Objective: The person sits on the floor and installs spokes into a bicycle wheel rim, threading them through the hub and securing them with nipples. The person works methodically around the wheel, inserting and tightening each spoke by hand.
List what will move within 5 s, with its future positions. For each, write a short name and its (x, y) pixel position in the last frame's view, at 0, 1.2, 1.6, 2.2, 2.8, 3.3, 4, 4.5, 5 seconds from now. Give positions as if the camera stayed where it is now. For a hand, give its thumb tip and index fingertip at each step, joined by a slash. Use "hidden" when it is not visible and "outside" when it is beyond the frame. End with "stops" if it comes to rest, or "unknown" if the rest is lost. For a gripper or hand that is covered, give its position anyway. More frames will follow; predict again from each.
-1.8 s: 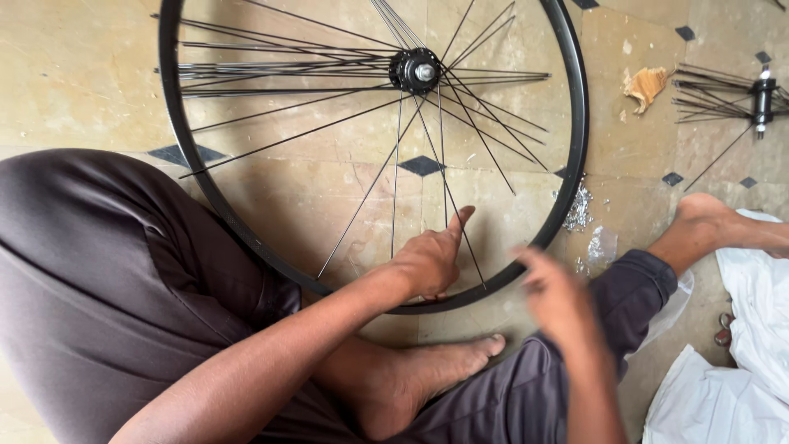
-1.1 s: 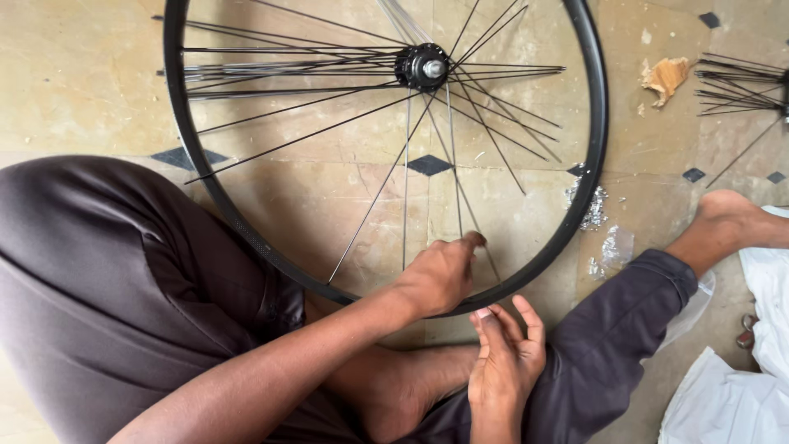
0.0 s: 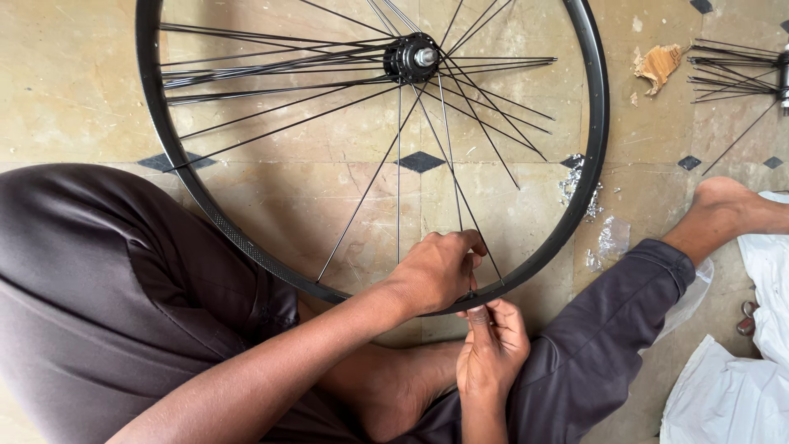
black spoked bicycle wheel: (413, 59) (405, 60) (403, 59) (400, 59) (400, 59) (399, 58) (400, 58) (397, 60) (386, 66)
left hand: (470, 266)/(475, 254) (456, 286)/(458, 278) (453, 290)/(455, 254) (454, 286)/(455, 246) (448, 275)/(443, 248) (445, 281)/(443, 242) (447, 288)/(450, 253) (446, 288)/(443, 280) (413, 262)/(401, 254)
right hand: (474, 304)/(483, 296) (459, 310)/(468, 302) (452, 312)/(463, 300) (447, 309)/(459, 297) (449, 309)/(459, 297) (450, 308)/(457, 296) (450, 308)/(457, 296) (445, 304)/(450, 294) (575, 241)/(587, 235)

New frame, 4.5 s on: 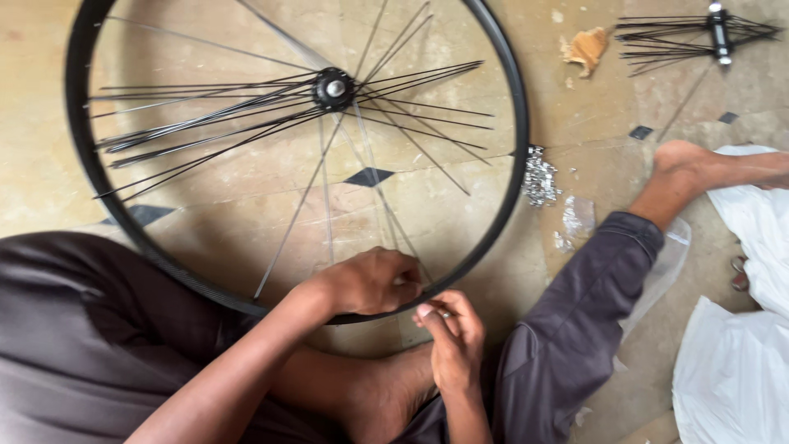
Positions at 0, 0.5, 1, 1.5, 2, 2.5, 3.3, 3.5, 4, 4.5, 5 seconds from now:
black spoked bicycle wheel: (333, 90) (325, 97) (327, 105) (334, 90) (337, 84) (332, 82) (333, 82) (333, 81) (333, 80) (325, 74) (328, 76)
left hand: (416, 292)/(415, 285) (384, 273)/(374, 268) (424, 248)/(416, 253) (406, 242)/(405, 237) (412, 232)/(407, 228) (407, 223)/(405, 226) (408, 221)/(407, 225) (408, 222)/(407, 227) (420, 253)/(403, 222) (409, 234)/(404, 230) (405, 231)/(402, 218)
right hand: (423, 309)/(426, 298) (546, 226)/(557, 219) (550, 228)/(549, 216) (436, 269)/(430, 268) (441, 266)/(441, 254) (438, 271)/(458, 252) (432, 267)/(457, 253) (432, 268)/(456, 253) (429, 272)/(438, 257) (429, 273)/(435, 261) (426, 267)/(427, 256)

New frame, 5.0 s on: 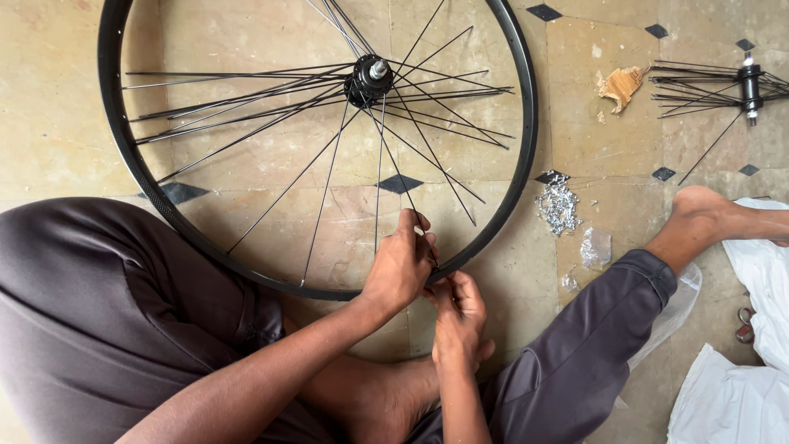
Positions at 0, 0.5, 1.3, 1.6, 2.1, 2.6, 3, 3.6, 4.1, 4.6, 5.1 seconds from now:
left hand: (425, 241)/(424, 228) (434, 246)/(436, 243) (430, 240)/(430, 239) (429, 242)/(430, 242) (423, 242)/(425, 241) (418, 238)/(418, 241) (406, 239)/(400, 235) (390, 193)/(375, 197) (405, 149)/(367, 110) (387, 124)/(355, 101) (399, 138)/(414, 144)
right hand: (439, 279)/(441, 268) (448, 280)/(450, 267) (443, 281)/(451, 268) (441, 280)/(448, 269) (437, 277)/(442, 269) (430, 276)/(434, 264) (430, 283)/(439, 252) (360, 303)/(375, 288) (447, 192)/(450, 184) (443, 193)/(443, 182) (444, 194)/(448, 188)

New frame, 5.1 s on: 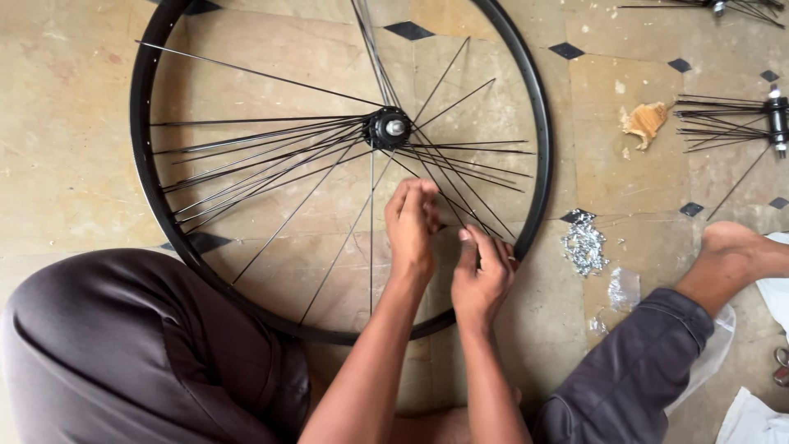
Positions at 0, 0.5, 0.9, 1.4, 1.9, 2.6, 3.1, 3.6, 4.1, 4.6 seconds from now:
black spoked bicycle wheel: (387, 128) (378, 124) (374, 123) (366, 114) (377, 129) (375, 118) (388, 125) (384, 119) stops
left hand: (420, 177)/(434, 183) (405, 159)/(409, 163) (417, 170)/(412, 157) (416, 196)/(422, 199) (457, 259)/(455, 235) (445, 293)/(429, 279) (449, 306)/(441, 288) (439, 302)/(433, 279) (431, 300)/(429, 281) (436, 295)/(429, 279)
right hand: (466, 233)/(469, 227) (462, 227)/(464, 221) (462, 226)/(464, 221) (477, 207)/(476, 196) (566, 267)/(575, 254) (595, 272)/(595, 266) (584, 279)/(587, 268) (510, 322)/(509, 310) (447, 329)/(473, 316) (446, 324)/(479, 308)

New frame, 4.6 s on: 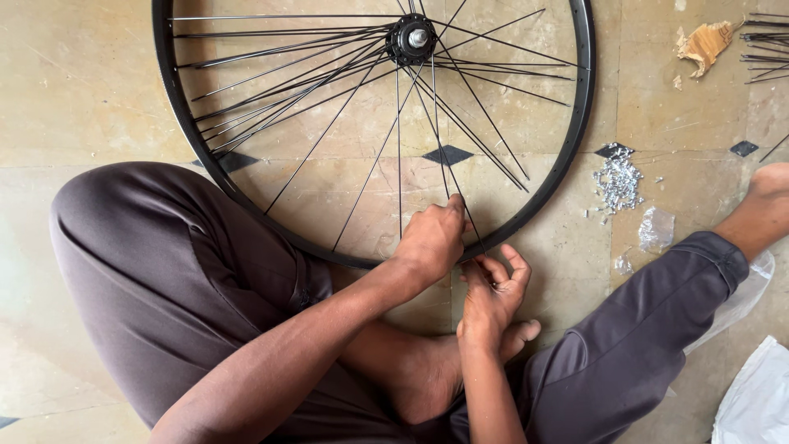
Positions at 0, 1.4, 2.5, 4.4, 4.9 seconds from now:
black spoked bicycle wheel: (412, 39) (412, 21) (410, 21) (429, 16) (420, 17)
left hand: (459, 231)/(453, 215) (482, 224)/(493, 216) (478, 213)/(479, 146) (500, 215)/(502, 150) (492, 211)/(492, 156)
right hand: (467, 261)/(502, 246) (481, 255)/(489, 246) (491, 255)/(496, 244) (502, 223)/(506, 218) (496, 254)/(498, 246)

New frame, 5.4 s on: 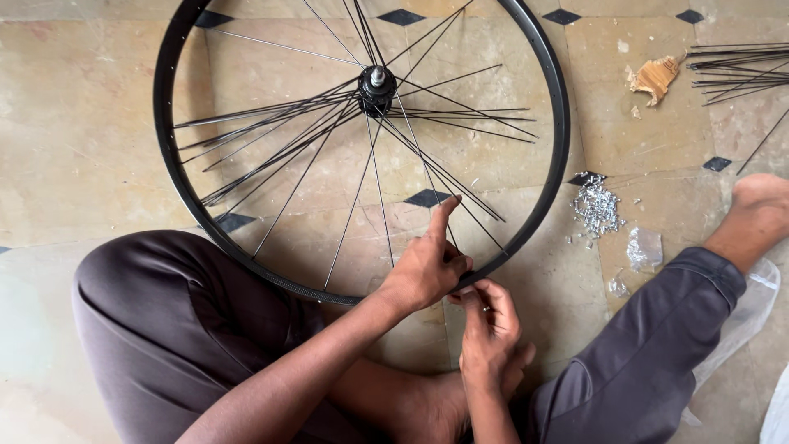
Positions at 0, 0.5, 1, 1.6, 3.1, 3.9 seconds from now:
left hand: (465, 263)/(454, 196) (464, 260)/(454, 198) (462, 252)/(455, 201) (459, 253)/(455, 203) (447, 266)/(453, 254) (486, 235)/(479, 250)
right hand: (469, 288)/(471, 280) (467, 289)/(473, 281) (465, 288)/(472, 278) (464, 287)/(468, 279) (464, 299)/(462, 290) (541, 256)/(541, 249)

